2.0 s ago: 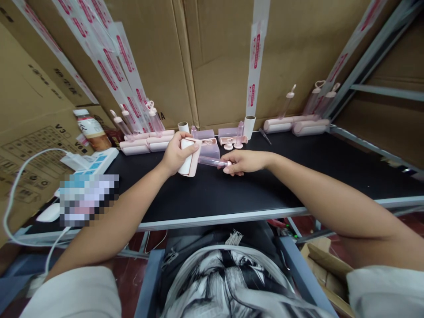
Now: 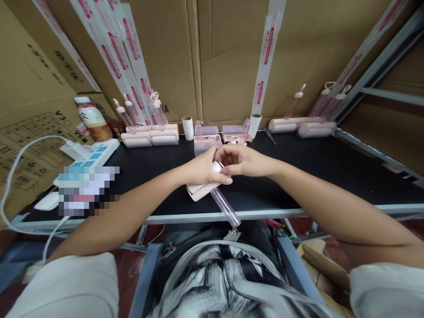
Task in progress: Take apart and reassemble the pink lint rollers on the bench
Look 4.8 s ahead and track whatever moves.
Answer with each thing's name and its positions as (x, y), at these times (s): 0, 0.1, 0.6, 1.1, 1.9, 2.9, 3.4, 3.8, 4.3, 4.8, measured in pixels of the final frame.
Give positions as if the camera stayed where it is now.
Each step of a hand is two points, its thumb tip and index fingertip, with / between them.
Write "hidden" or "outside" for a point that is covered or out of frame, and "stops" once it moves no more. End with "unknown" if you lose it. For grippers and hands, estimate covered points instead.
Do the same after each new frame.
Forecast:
clear purple roller handle: (225, 207) (224, 208) (223, 210) (232, 202) (249, 195) (264, 191) (267, 185) (265, 185) (266, 187) (258, 191)
pink roller frame: (206, 191) (205, 191) (212, 186) (218, 182) (230, 178) (240, 175) (244, 169) (244, 168) (245, 169) (238, 173)
white lint roll: (204, 178) (203, 178) (204, 176) (202, 164) (201, 154) (220, 143) (226, 135) (227, 134) (227, 137) (187, 136)
left hand: (232, 183)/(224, 157) (232, 184)/(224, 160) (232, 178)/(227, 158) (225, 155)/(220, 141) (208, 151)/(198, 140) (207, 136)/(194, 143) (213, 167)/(208, 163) (213, 170)/(213, 165) (216, 170)/(214, 162) (187, 121)/(184, 116)
right hand: (221, 175)/(219, 165) (221, 175)/(221, 166) (223, 172)/(226, 164) (226, 165)/(229, 164) (236, 162)/(234, 159) (226, 144)/(233, 149) (233, 136)/(239, 143) (233, 132)/(241, 144) (233, 135)/(241, 145) (228, 137)/(224, 139)

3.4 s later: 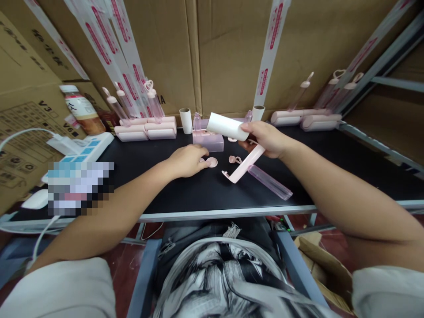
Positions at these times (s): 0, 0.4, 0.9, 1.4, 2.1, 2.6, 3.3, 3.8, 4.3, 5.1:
clear purple roller handle: (270, 182) (268, 182) (269, 183) (260, 188) (258, 188) (246, 169) (232, 134) (241, 133) (264, 120) (230, 153)
pink roller frame: (246, 164) (246, 163) (247, 165) (239, 169) (239, 168) (229, 160) (215, 127) (217, 129) (207, 136) (214, 153)
white lint roll: (228, 127) (229, 126) (228, 129) (184, 128) (184, 136) (182, 128) stops
left hand: (213, 162)/(207, 158) (212, 166)/(212, 160) (216, 165)/(214, 157) (184, 112)/(180, 107) (192, 122)/(182, 114) (236, 161)/(231, 162) (220, 130)/(218, 131) (226, 133)/(223, 133) (206, 138)/(200, 140) (213, 169)/(209, 156)
right hand: (234, 128)/(241, 137) (235, 124)/(242, 137) (235, 128)/(242, 139) (230, 130)/(224, 133) (236, 129)/(227, 131) (251, 124)/(233, 117) (236, 145)/(230, 138) (242, 149)/(236, 137) (244, 140)/(253, 129) (238, 164)/(242, 160)

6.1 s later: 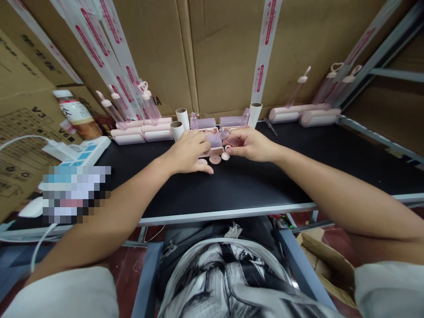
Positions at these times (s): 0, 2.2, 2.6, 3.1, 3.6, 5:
clear purple roller handle: (225, 134) (191, 128) (183, 134) (193, 139) (199, 148) (200, 147)
pink roller frame: (213, 151) (204, 153) (204, 153) (205, 153) (207, 153) (212, 152)
left hand: (212, 171)/(205, 154) (202, 139)/(195, 135) (196, 139)/(183, 127) (201, 143)/(190, 128) (205, 148)/(198, 136) (193, 126)/(186, 117)
right hand: (223, 153)/(232, 151) (216, 152)/(209, 150) (216, 152)/(210, 151) (216, 152)/(211, 148) (217, 152)/(212, 148) (316, 107)/(320, 98)

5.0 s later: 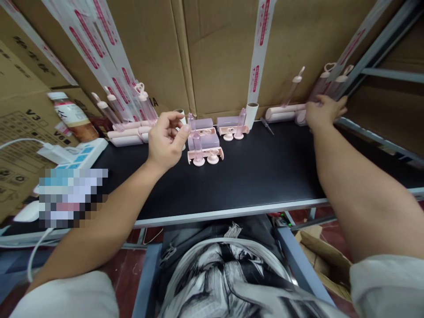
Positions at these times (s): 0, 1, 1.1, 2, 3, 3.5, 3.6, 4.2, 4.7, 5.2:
pink heart-loop cap: (344, 75) (417, 27) hidden hidden (284, 103) (276, 100) (308, 73) (269, 133) (259, 155) (256, 161)
clear purple roller handle: (333, 92) (387, 50) hidden hidden (273, 97) (247, 108) (235, 81) (256, 146) (242, 132) (249, 172)
pink roller frame: hidden (322, 87) hidden hidden (224, 104) (208, 116) (191, 105) (224, 141) (213, 133) (231, 159)
white lint roll: hidden hidden hidden hidden (195, 118) (188, 127) (173, 121) (206, 142) (198, 136) (220, 157)
clear purple roller cover: (303, 118) (316, 95) (311, 98) (267, 129) (246, 139) stops
left hand: (190, 128)/(183, 118) (192, 135)/(189, 124) (199, 138)/(197, 127) (254, 136)/(259, 117) (224, 124)/(204, 103) (214, 125)/(193, 116) (202, 111)/(183, 112) (233, 149)/(216, 133) (226, 136)/(205, 123) (236, 164)/(224, 146)
right hand: (311, 107)/(315, 98) (339, 94)/(338, 80) unknown

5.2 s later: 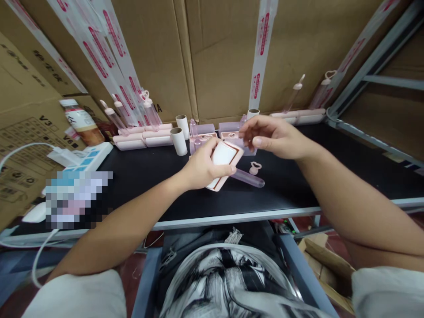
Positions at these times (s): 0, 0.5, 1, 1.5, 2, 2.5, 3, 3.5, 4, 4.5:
clear purple roller handle: (248, 178) (261, 192) (263, 194) (272, 173) (270, 169) (260, 175) (245, 146) (304, 80) (281, 104) (268, 129)
pink roller frame: (231, 165) (245, 161) (244, 178) (251, 167) (251, 163) (241, 177) (235, 142) (239, 135) (258, 153) (258, 155)
white lint roll: (221, 163) (233, 172) (231, 162) (216, 157) (220, 177) (217, 178) (214, 179) stops
left hand: (236, 170)/(225, 151) (251, 176)/(236, 155) (246, 169)/(238, 147) (231, 159)/(223, 144) (223, 183)/(231, 167) (257, 174)/(250, 177) (246, 149)/(243, 142) (238, 136)/(228, 140) (246, 148)/(245, 150) (242, 151)/(241, 153)
right hand: (249, 144)/(244, 137) (244, 175)/(243, 156) (249, 169)/(246, 153) (243, 151)/(247, 143) (245, 145)/(249, 137) (249, 156)/(249, 141) (247, 161)/(236, 151) (302, 78)/(302, 84) (272, 102)/(281, 105) (260, 133)/(269, 127)

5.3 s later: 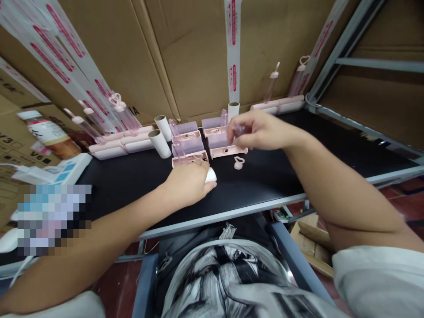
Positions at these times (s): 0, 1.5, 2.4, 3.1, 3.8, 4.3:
clear purple roller handle: (238, 130) (225, 152) (239, 179) stops
white lint roll: (207, 177) (199, 160) (204, 164) (206, 161) (200, 153) (196, 141)
pink round end disc: hidden (204, 152) (212, 161) (212, 154) (219, 166) (217, 164)
left hand: (213, 182)/(206, 172) (210, 162)/(201, 151) (217, 172)/(210, 153) (214, 166)/(204, 148) (203, 155)/(189, 134) (183, 148)/(170, 131)
right hand: (230, 147)/(234, 141) (225, 164)/(224, 158) (215, 166)/(209, 160) (218, 157)/(209, 151) (217, 162)/(205, 156) (218, 152)/(204, 136)

